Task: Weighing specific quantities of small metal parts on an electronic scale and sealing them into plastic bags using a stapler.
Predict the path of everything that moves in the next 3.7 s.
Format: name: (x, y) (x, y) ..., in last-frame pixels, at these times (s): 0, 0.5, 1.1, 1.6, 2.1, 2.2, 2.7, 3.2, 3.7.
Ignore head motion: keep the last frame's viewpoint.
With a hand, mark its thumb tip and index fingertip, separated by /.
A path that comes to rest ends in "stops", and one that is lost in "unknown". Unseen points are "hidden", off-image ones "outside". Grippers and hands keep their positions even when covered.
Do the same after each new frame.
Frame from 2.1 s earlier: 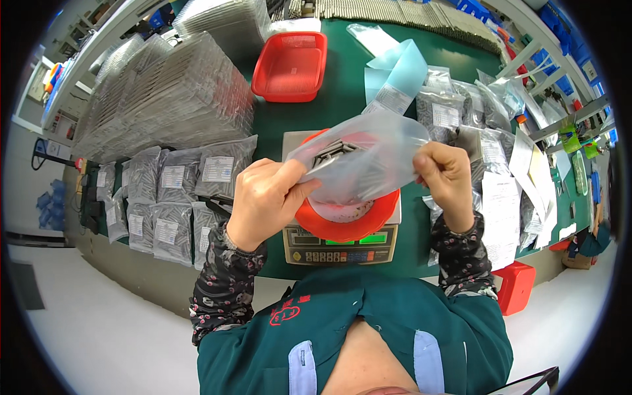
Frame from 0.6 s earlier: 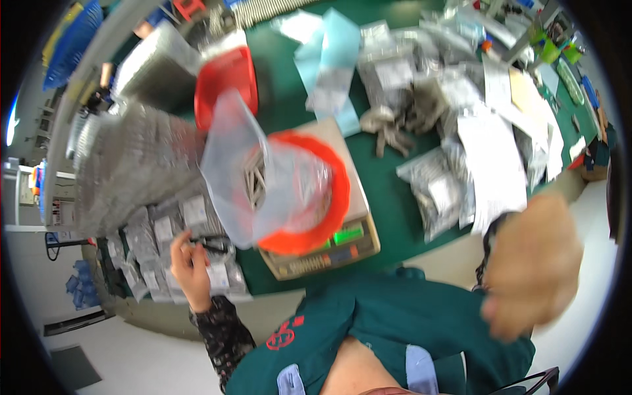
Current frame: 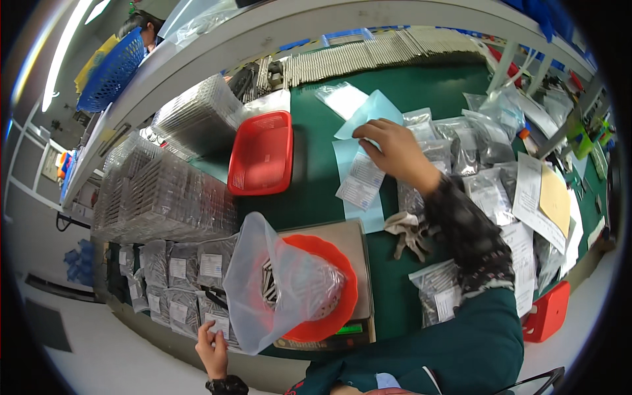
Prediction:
second clear plastic bag: hidden hidden (325, 134) (313, 130) (445, 301) (404, 380) (324, 391) outside outside
stack of empty plastic bags: (343, 100) (344, 98) (331, 130) (343, 136) stops
left hand: (219, 334)/(213, 325) (219, 362)/(208, 355) (219, 357)/(216, 352) (218, 355)/(219, 354) (261, 383)/(247, 373) outside/(324, 361) (325, 393)/(316, 393) outside outside
right hand: (365, 143)/(360, 137) (340, 123)/(346, 108) (342, 122)/(343, 125) (319, 129)/(321, 127) (482, 235)/(479, 226) (450, 350)/(451, 345) outside outside outside

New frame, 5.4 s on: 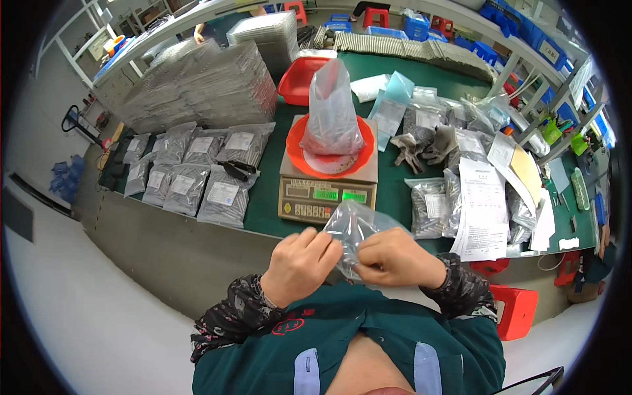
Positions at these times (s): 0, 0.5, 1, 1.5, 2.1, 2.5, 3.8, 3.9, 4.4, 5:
large clear bag of metal pins: (332, 114) (331, 117) (343, 122) (346, 124) (340, 122) (336, 122) (339, 113) stops
second clear plastic bag: (355, 232) (286, 234) (278, 219) (277, 216) (277, 210) (276, 205) (332, 228) (359, 231) (427, 215) (409, 204)
handful of metal pins: hidden hidden hidden hidden hidden hidden (381, 68) (406, 70) (416, 239) (420, 212)
left hand: (327, 249)/(327, 245) (239, 221)/(229, 223) (233, 211)/(225, 212) (236, 205)/(228, 208) (240, 202)/(232, 203) (238, 200)/(230, 202) (293, 211)/(284, 206) (323, 214)/(315, 206) (402, 213)/(400, 206) (412, 211)/(410, 204)
right hand: (360, 267)/(378, 264) (342, 90)/(339, 87) (343, 154)/(331, 118) (347, 151)/(335, 124) (339, 146)/(328, 124) (342, 144)/(335, 128) (371, 61)/(372, 56) (398, 63)/(396, 58) (410, 231)/(407, 224) (424, 198)/(425, 198)

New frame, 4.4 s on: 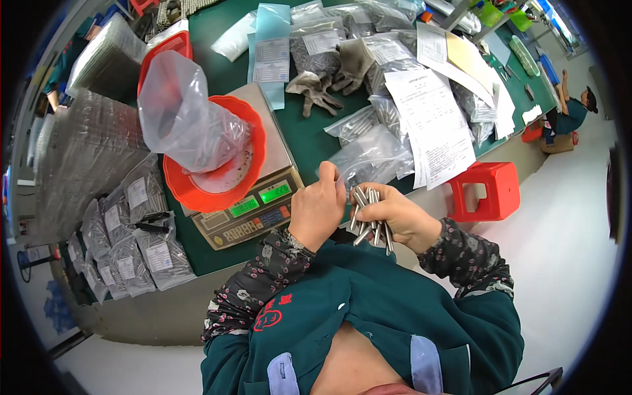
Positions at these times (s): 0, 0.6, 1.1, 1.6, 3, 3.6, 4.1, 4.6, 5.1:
second clear plastic bag: (370, 160) (342, 149) (333, 108) (340, 122) (332, 124) stops
handful of metal pins: (370, 217) (360, 158) hidden hidden hidden hidden hidden hidden hidden
handful of metal pins: hidden hidden hidden hidden hidden hidden (208, 108) (298, 35) (365, 129)
left hand: (340, 184)/(332, 179) (350, 167)/(343, 160) (321, 116)/(312, 114) (375, 213)/(371, 185) (244, 257)/(245, 249) (249, 252)/(250, 244) (257, 253)/(257, 244) (303, 208)/(302, 192) (343, 151)/(323, 143)
right hand: (359, 214)/(351, 201) (358, 139)/(358, 139) (349, 84)/(345, 84) (356, 117)/(350, 102) (228, 135)/(194, 117) (225, 138)/(192, 124) (203, 113)/(193, 108) (278, 30)/(271, 23) (358, 124)/(356, 116)

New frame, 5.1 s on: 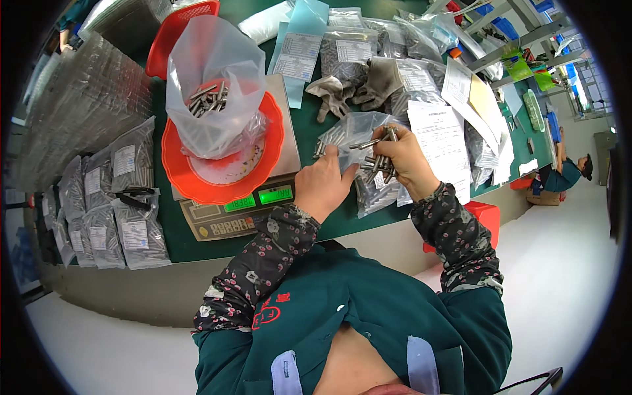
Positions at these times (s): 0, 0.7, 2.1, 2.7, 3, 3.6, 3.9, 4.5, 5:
second clear plastic bag: (348, 136) (350, 139) (348, 141) (349, 117) (348, 125) (335, 135) stops
left hand: (352, 169)/(333, 156) (355, 163)/(346, 164) (340, 155)/(334, 151) (338, 100)/(335, 96) (333, 130)/(320, 118) (223, 263)/(220, 255) (214, 261)/(213, 255) (186, 224)/(186, 218) (169, 99)/(192, 65)
right hand: (375, 147)/(374, 138) (370, 159)/(369, 154) (375, 152)/(352, 137) (390, 115)/(376, 110) (373, 126)/(364, 119) (233, 84)/(233, 82) (231, 87)/(232, 83) (368, 120)/(369, 113) (293, 89)/(256, 62)

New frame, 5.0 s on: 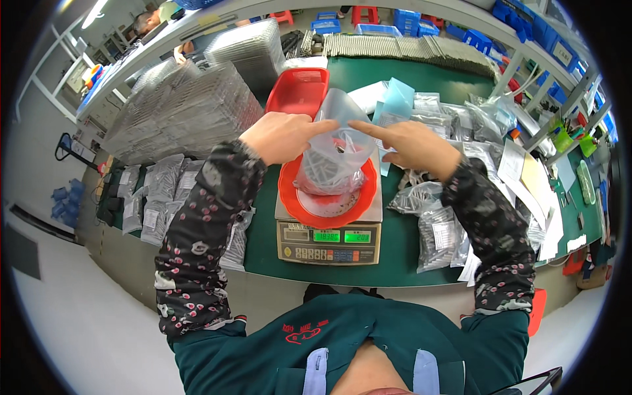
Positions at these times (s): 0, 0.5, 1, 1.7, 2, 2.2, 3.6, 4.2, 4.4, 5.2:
large clear bag of metal pins: (335, 150) (313, 141) (197, 190) (194, 239) (197, 239) (189, 231) (173, 226) (193, 225) (200, 227) (190, 223)
left hand: (303, 140)/(323, 122) (271, 134)/(261, 130) (157, 187)/(150, 181) (163, 252)/(167, 244) (170, 252)/(167, 250) (158, 242)/(155, 241) (150, 226)/(153, 223) (165, 212)/(167, 220) (172, 214)/(177, 224) (159, 203)/(163, 211)
right hand: (387, 156)/(366, 132) (348, 117)/(361, 109) (224, 156)/(235, 151) (210, 238)/(211, 235) (214, 242)/(216, 240) (208, 227)/(206, 224) (178, 216)/(176, 214) (202, 206)/(208, 208) (205, 207)/(212, 218) (203, 197)/(203, 206)

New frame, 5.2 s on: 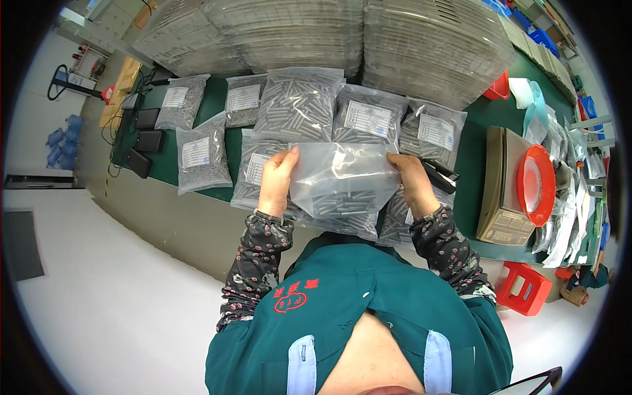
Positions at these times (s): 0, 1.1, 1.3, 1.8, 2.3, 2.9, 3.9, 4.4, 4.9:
black stapler: (440, 176) (440, 176) (440, 176) (440, 176) (440, 176) (440, 176) (429, 171) (434, 167) (410, 135)
left hand: (293, 151)/(298, 165) (299, 178)/(296, 161) (297, 178)/(295, 166) (291, 170)/(289, 164) (294, 177)/(301, 167) (297, 175)/(294, 170) (353, 172)/(344, 170) (358, 172)/(351, 170) (358, 175)/(353, 169)
right hand: (389, 153)/(383, 165) (399, 169)/(393, 153) (403, 172)/(399, 160) (402, 163)/(398, 159) (398, 175)/(389, 160) (399, 174)/(394, 166) (428, 181)/(437, 160) (428, 180)/(440, 162) (392, 126)/(405, 129)

